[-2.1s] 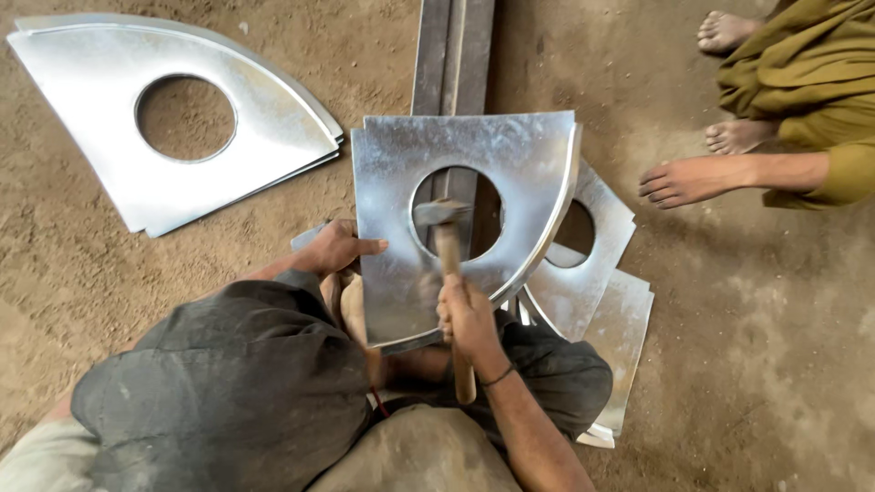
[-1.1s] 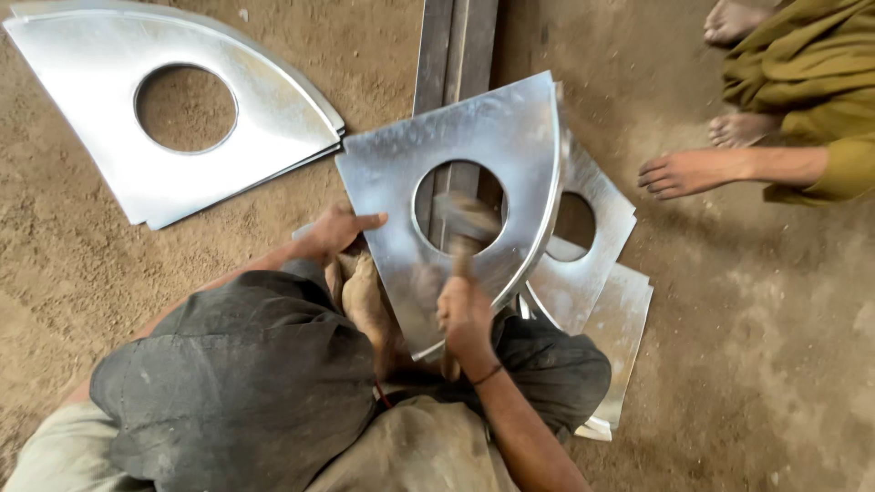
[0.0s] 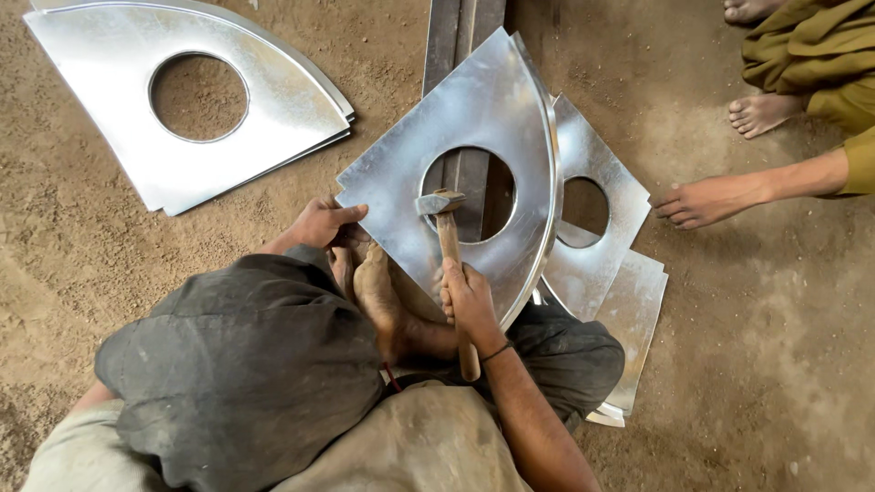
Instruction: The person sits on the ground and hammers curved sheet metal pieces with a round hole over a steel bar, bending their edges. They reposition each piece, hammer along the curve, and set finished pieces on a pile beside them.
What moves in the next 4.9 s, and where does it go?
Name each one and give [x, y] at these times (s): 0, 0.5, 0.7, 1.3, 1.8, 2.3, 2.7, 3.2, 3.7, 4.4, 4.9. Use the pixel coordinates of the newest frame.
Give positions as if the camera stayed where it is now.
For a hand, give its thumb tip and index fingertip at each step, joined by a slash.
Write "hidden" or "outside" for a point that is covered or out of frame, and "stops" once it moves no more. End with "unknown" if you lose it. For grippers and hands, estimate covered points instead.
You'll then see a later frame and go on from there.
wooden-handled hammer: [450, 250] [454, 265] [459, 262] [446, 263] [442, 278] [472, 239] [476, 238] [472, 251] [504, 250] [499, 245] [452, 258]
curved sheet metal piece with round hole: [407, 191] [441, 159] [439, 160] [429, 169] [410, 197] [415, 215] [423, 230] [432, 235] [439, 243] [457, 252] [459, 251]
left hand: [370, 206]/[367, 224] [403, 164]/[402, 178] [401, 168]/[400, 182] [390, 200]/[386, 207] [382, 189]/[388, 135] [391, 215]/[412, 165] [394, 233]/[405, 176] [401, 262]/[400, 199] [386, 195]/[397, 152] [389, 226]/[388, 181] [382, 185]/[388, 167]
right hand: [450, 259]/[444, 283] [459, 287]/[464, 299] [463, 284]/[460, 301] [450, 286]/[451, 305] [453, 301]/[452, 321] [472, 270]/[461, 287] [473, 270]/[461, 292] [464, 273]/[459, 292] [484, 273]/[472, 291] [485, 270]/[469, 294] [451, 276]/[448, 297]

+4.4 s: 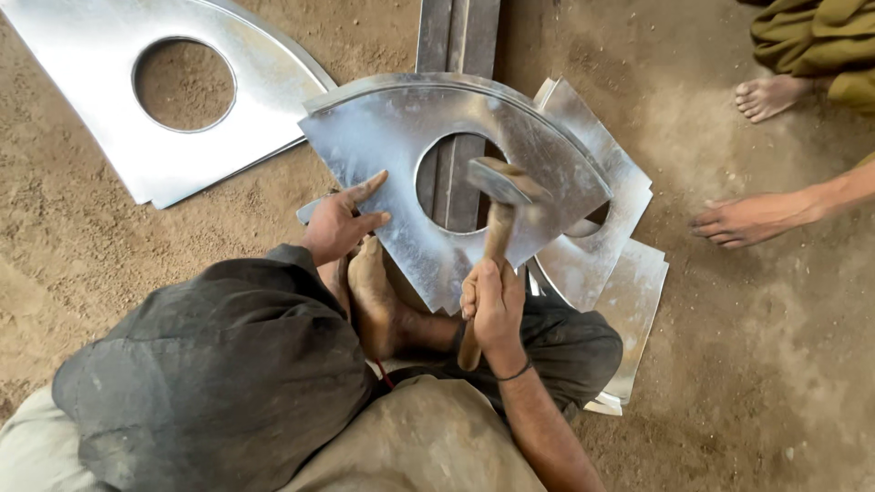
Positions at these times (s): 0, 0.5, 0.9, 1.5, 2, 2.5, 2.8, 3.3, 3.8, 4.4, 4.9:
wooden-handled hammer: [498, 236] [449, 250] [473, 246] [484, 233] [476, 245] [448, 243] [499, 225] [496, 234] [449, 230] [446, 224] [445, 219]
curved sheet metal piece with round hole: [454, 243] [456, 242] [459, 241] [487, 235] [498, 237] [503, 233] [504, 235] [507, 233] [507, 229] [515, 222] [526, 212]
left hand: [385, 217]/[382, 170] [376, 174]/[382, 155] [380, 175]/[392, 112] [377, 197]/[376, 132] [385, 212]/[377, 144] [382, 216]/[372, 152] [381, 187]/[388, 134] [380, 198]/[384, 141] [383, 206]/[385, 142] [386, 219]/[379, 155] [389, 220]/[384, 159]
right hand: [482, 263]/[466, 286] [448, 267]/[446, 289] [463, 267]/[453, 283] [474, 259]/[461, 286] [468, 262]/[458, 284] [445, 261]/[440, 284] [494, 252]/[469, 272] [484, 250]/[462, 267] [454, 247]/[442, 270] [450, 240]/[442, 263] [449, 237]/[442, 261]

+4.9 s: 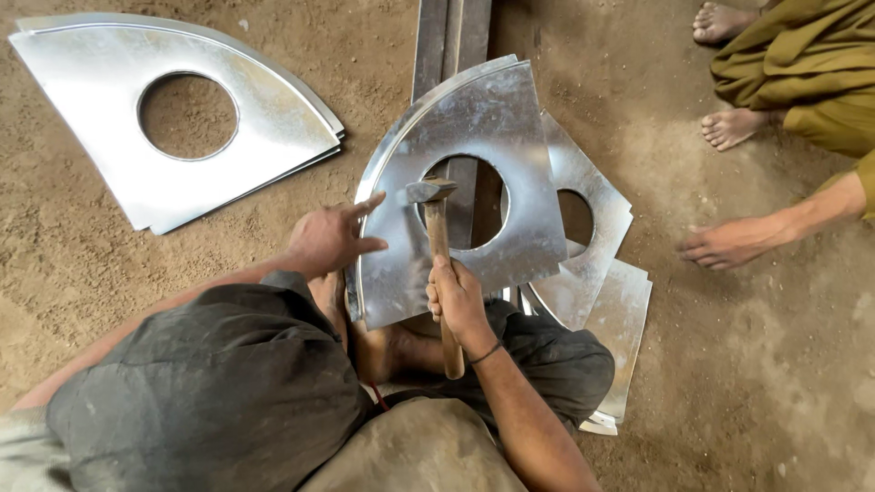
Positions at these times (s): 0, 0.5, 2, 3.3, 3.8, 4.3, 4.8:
wooden-handled hammer: [439, 243] [454, 238] [471, 245] [456, 279] [449, 256] [459, 269] [443, 265]
curved sheet metal piece with round hole: [515, 235] [516, 224] [513, 211] [505, 216] [507, 209] [510, 200] [519, 197]
left hand: [385, 245]/[380, 187] [382, 225]/[386, 174] [380, 233]/[378, 180] [370, 229]/[369, 179] [378, 238]/[372, 184] [384, 260]/[379, 200] [390, 268]/[388, 207]
right hand: [443, 260]/[436, 283] [456, 258]/[442, 279] [465, 276]/[457, 297] [456, 302]/[462, 318] [455, 289]/[455, 311] [456, 288]/[457, 297] [447, 286]/[445, 309]

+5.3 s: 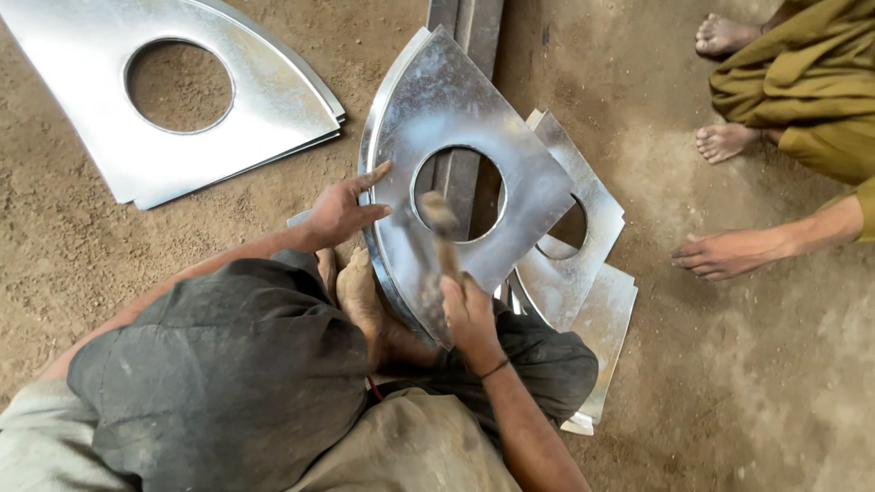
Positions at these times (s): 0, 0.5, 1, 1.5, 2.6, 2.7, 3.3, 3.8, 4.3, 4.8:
wooden-handled hammer: [447, 254] [437, 244] [503, 250] [476, 258] [471, 250] [491, 263] [440, 244] [455, 253] [459, 255] [452, 239]
curved sheet metal piece with round hole: [517, 194] [516, 181] [512, 176] [508, 163] [495, 152] [495, 154] [484, 131] [469, 128] [462, 122] [456, 121]
left hand: [386, 213]/[387, 162] [393, 238]/[390, 181] [388, 210]/[383, 157] [388, 215]/[384, 166] [387, 232]/[396, 215] [378, 193]/[385, 174] [370, 183]/[378, 125] [371, 206]/[370, 147] [370, 223]/[366, 165] [371, 232]/[368, 177]
right hand: [449, 281]/[443, 298] [446, 279]/[445, 303] [490, 286]/[473, 300] [463, 283]/[455, 298] [469, 291]/[458, 307] [476, 300]/[462, 308] [448, 282]/[444, 298] [457, 281]/[447, 298] [454, 278]/[449, 285] [456, 272]/[451, 294]

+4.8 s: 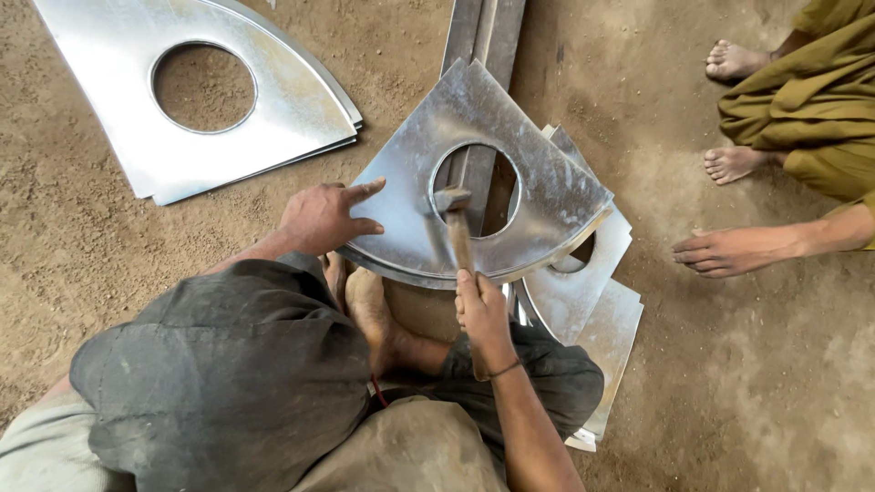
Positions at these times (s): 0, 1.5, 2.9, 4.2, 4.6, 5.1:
wooden-handled hammer: [461, 247] [407, 274] [484, 271] [454, 238] [455, 237] [485, 261]
curved sheet metal piece with round hole: [470, 133] [444, 142] [438, 138] [426, 135] [421, 143] [415, 160]
left hand: [382, 237]/[381, 183] [378, 277]/[380, 256] [388, 286]/[393, 280] [395, 188]/[388, 201] [395, 206]/[385, 223] [398, 229]/[384, 245]
right hand: [464, 281]/[458, 302] [417, 315]/[428, 309] [470, 292]/[466, 293] [454, 278]/[447, 293] [460, 282]/[454, 300] [470, 281]/[459, 302]

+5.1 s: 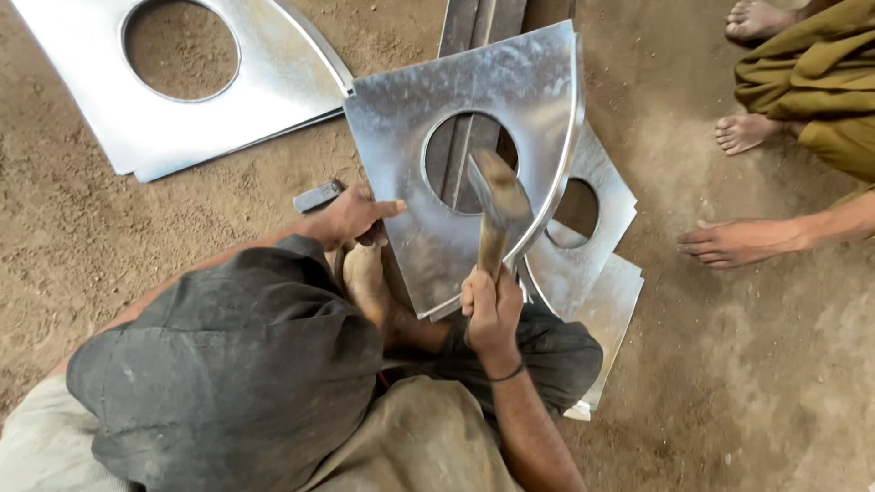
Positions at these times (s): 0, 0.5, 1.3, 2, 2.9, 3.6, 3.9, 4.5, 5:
wooden-handled hammer: [492, 239] [464, 232] [463, 230] [510, 241] [474, 229] [488, 235] [477, 211] [507, 245] [455, 222]
curved sheet metal piece with round hole: [418, 130] [412, 134] [416, 153] [416, 166] [421, 187] [428, 203] [427, 201] [438, 213] [445, 218]
left hand: [401, 203]/[386, 220] [408, 217]/[397, 233] [395, 193]/[390, 212] [376, 167]/[371, 178] [384, 210]/[380, 214] [400, 240]/[388, 246] [398, 218]/[381, 224] [401, 212]/[383, 225] [413, 226]/[389, 246]
right hand: [477, 260]/[466, 281] [459, 261]/[454, 275] [462, 261]/[457, 282] [492, 278]/[479, 286] [469, 258]/[462, 274] [475, 261]/[464, 270] [477, 256]/[468, 272] [484, 259]/[471, 274] [456, 252]/[454, 263]

